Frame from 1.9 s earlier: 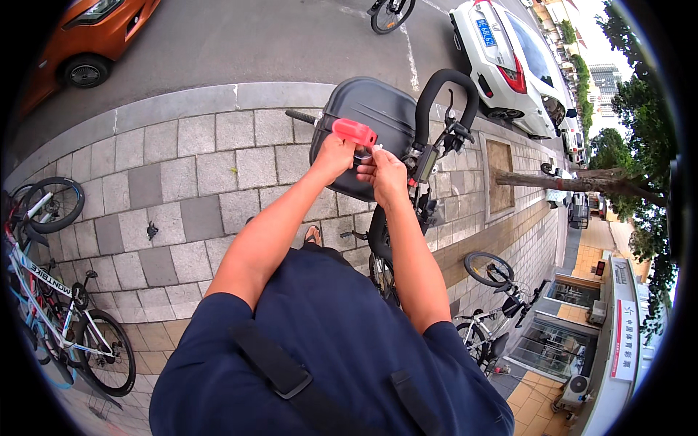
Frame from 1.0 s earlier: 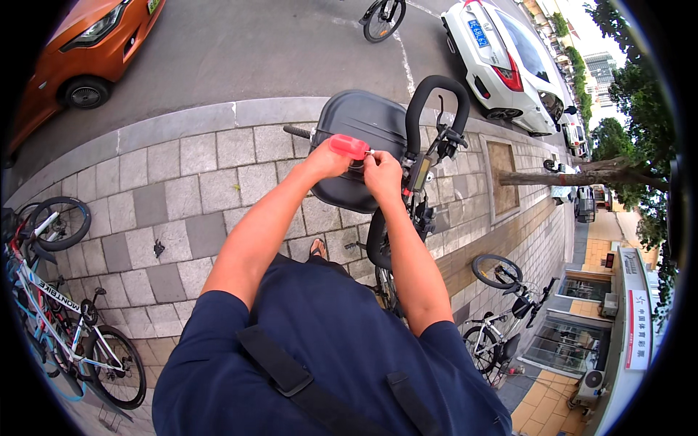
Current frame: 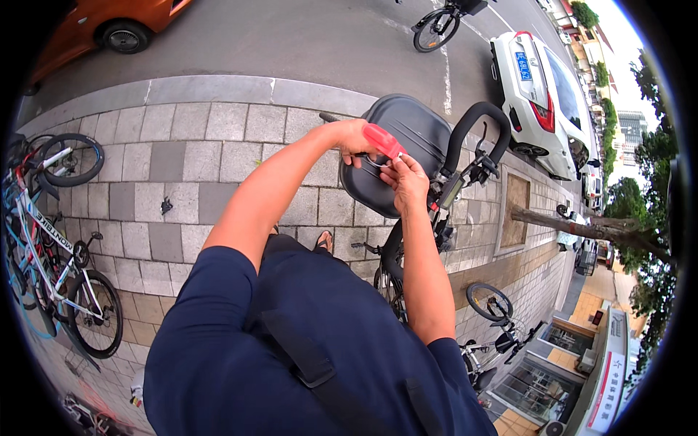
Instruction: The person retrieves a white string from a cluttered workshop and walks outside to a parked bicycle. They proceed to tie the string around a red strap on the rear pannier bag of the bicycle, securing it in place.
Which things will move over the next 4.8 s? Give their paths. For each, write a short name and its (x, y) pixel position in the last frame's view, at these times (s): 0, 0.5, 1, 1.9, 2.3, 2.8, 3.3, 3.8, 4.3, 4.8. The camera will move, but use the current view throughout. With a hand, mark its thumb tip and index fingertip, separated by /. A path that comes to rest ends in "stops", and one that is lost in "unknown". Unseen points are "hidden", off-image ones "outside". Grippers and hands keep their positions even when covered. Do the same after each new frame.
red plastic bike light with strap: (383, 141) (380, 139) (379, 138) (385, 147) (386, 151) (378, 144) (399, 161) (400, 160) (392, 158) (393, 165)
left hand: (381, 152)/(377, 154) (370, 146)/(362, 147) (365, 139)/(360, 139) (391, 158)/(391, 156) (392, 159)/(387, 159) (383, 159)/(378, 153) (398, 164)/(399, 166) (395, 165)/(396, 164) (391, 168)/(388, 167) (394, 162)/(397, 159)
right hand: (397, 157)/(397, 155) (393, 155)/(396, 153) (391, 154)/(393, 152) (404, 156)/(397, 157) (405, 158)/(399, 163) (392, 164)/(394, 156) (401, 171)/(402, 161) (403, 172)/(403, 166) (410, 164)/(403, 163) (411, 172)/(404, 174)

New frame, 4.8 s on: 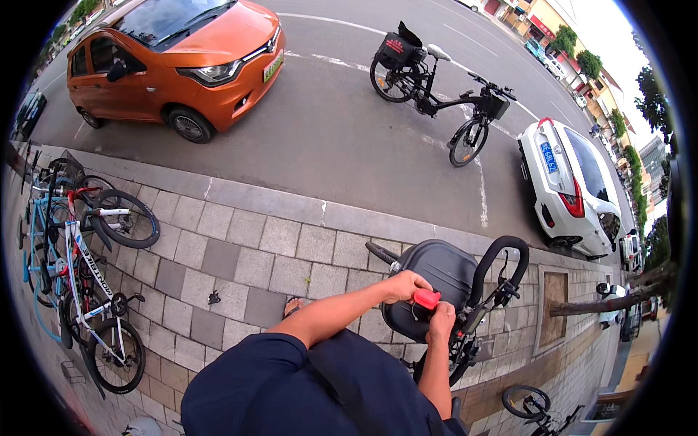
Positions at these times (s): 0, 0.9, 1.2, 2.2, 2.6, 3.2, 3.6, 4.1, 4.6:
red plastic bike light with strap: (426, 299) (415, 289) (414, 288) (421, 294) (450, 305) (415, 284) (415, 284) hidden hidden
small black mounting bracket: hidden hidden hidden (415, 282) (386, 286) (321, 338) (274, 367) hidden hidden
short white zip tie: hidden hidden hidden (402, 304) (380, 297) (321, 345) (285, 364) (191, 391) (152, 416)
left hand: (427, 296)/(430, 293) (405, 282)/(407, 281) (402, 278)/(403, 275) (412, 284)/(415, 280) (386, 276)/(390, 272) (318, 331)/(319, 322) (266, 361)/(266, 353) (178, 402)/(177, 394) (151, 430)/(149, 425)
right hand: (442, 302)/(437, 303) (431, 296)/(424, 295) (432, 296)/(425, 296) (442, 297)/(435, 300) (455, 309)/(448, 308) (331, 330)/(326, 330) (293, 362)/(298, 364) (197, 381)/(205, 380) (148, 402)/(152, 398)

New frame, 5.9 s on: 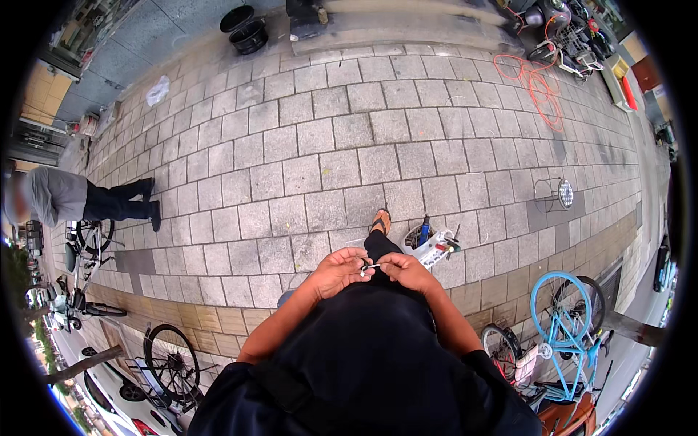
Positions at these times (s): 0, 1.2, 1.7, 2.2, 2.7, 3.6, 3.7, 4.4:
small black mounting bracket: (365, 263) outside outside hidden hidden hidden hidden hidden
short white zip tie: (374, 266) (418, 2) outside hidden hidden hidden hidden outside
left hand: (360, 261)/(366, 253) outside outside outside outside outside outside outside
right hand: (383, 268)/(379, 267) (431, 2)/(428, 7) outside outside/(476, 1) outside outside outside outside

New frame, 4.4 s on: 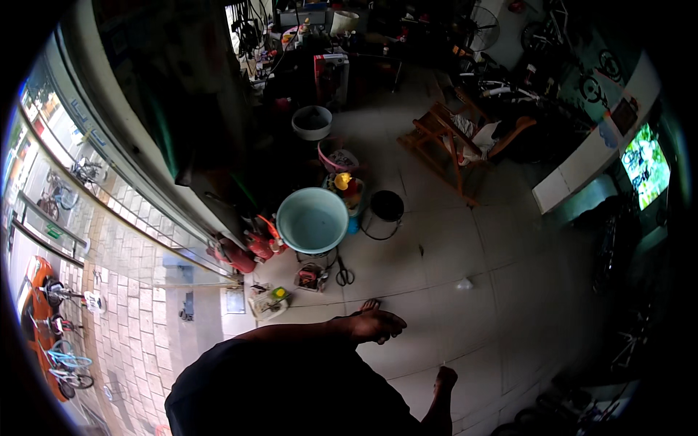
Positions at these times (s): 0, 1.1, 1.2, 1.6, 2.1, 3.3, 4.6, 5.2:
short white zip tie: (444, 364) (483, 180) (481, 161) (447, 122) (410, 85) hidden hidden (397, 28)
cream cloth bag: (345, 22) (345, 22) (345, 22) (345, 22) (345, 22) (337, 20) (385, 19) (387, 29)
left hand: (395, 331)/(403, 327) (457, 133)/(460, 137) (447, 122)/(452, 127) (401, 70)/(407, 75) (364, 42)/(367, 44) (348, 28)/(348, 31) (374, 21)/(372, 22) (376, 26)/(378, 25)
right hand: (435, 367)/(431, 370) (487, 187)/(486, 189) (482, 166)/(482, 169) (460, 158)/(465, 162) (409, 85)/(412, 89) (349, 22)/(351, 25) (398, 17)/(397, 19) (395, 29)/(398, 32)

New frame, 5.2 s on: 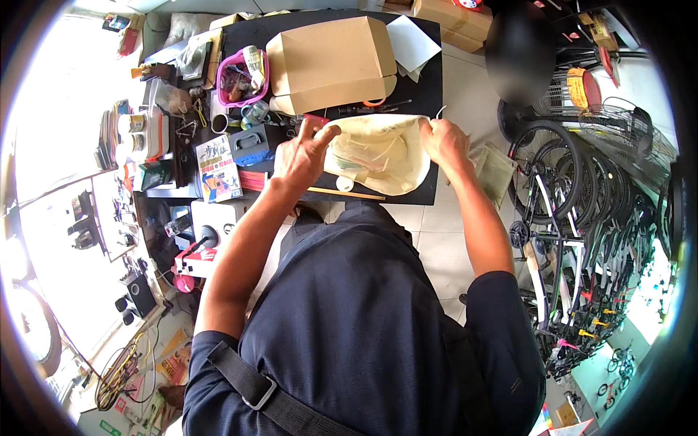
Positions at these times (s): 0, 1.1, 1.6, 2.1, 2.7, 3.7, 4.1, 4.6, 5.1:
long white zip tie: hidden hidden hidden hidden (384, 114) (210, 315) (219, 334) (240, 305) (384, 207)
left hand: (323, 147)/(336, 132) (320, 138)/(335, 106) (319, 134)/(338, 105) (320, 132)/(335, 103) (322, 135)/(322, 130) (237, 326)/(247, 320) (252, 349)/(262, 346) (271, 325)/(287, 327) (346, 235)/(345, 231)
right hand: (424, 126)/(432, 134) (328, 131)/(332, 132) (384, 148)/(383, 155) (381, 165)/(377, 160) (398, 137)/(388, 141) (228, 323)/(229, 324) (229, 336)/(228, 333) (250, 314)/(254, 318) (376, 152)/(375, 146)

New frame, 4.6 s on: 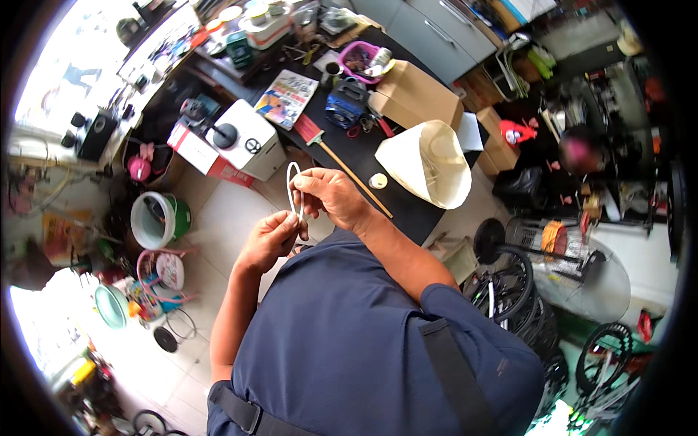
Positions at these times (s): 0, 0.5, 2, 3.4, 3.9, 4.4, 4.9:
small black mounting bracket: hidden hidden hidden (404, 92) (403, 114) (398, 118) (395, 125)
long white zip tie: (292, 166) (441, 186) (441, 161) (412, 74) (407, 81) (402, 82) (400, 86)
bunch of white zip ties: hidden hidden (446, 151) (456, 167) (447, 165) (451, 165) (456, 162)
left hand: (293, 215)/(303, 231) (411, 185)/(407, 185) (414, 158)/(412, 155) (409, 72)/(416, 83) (407, 94)/(414, 106) (399, 99)/(407, 110) (398, 107)/(404, 115)
right hand: (302, 178)/(295, 189) (424, 170)/(421, 168) (440, 161)/(440, 163) (451, 170)/(444, 176) (448, 158)/(435, 160) (459, 150)/(443, 151) (464, 147)/(448, 146)

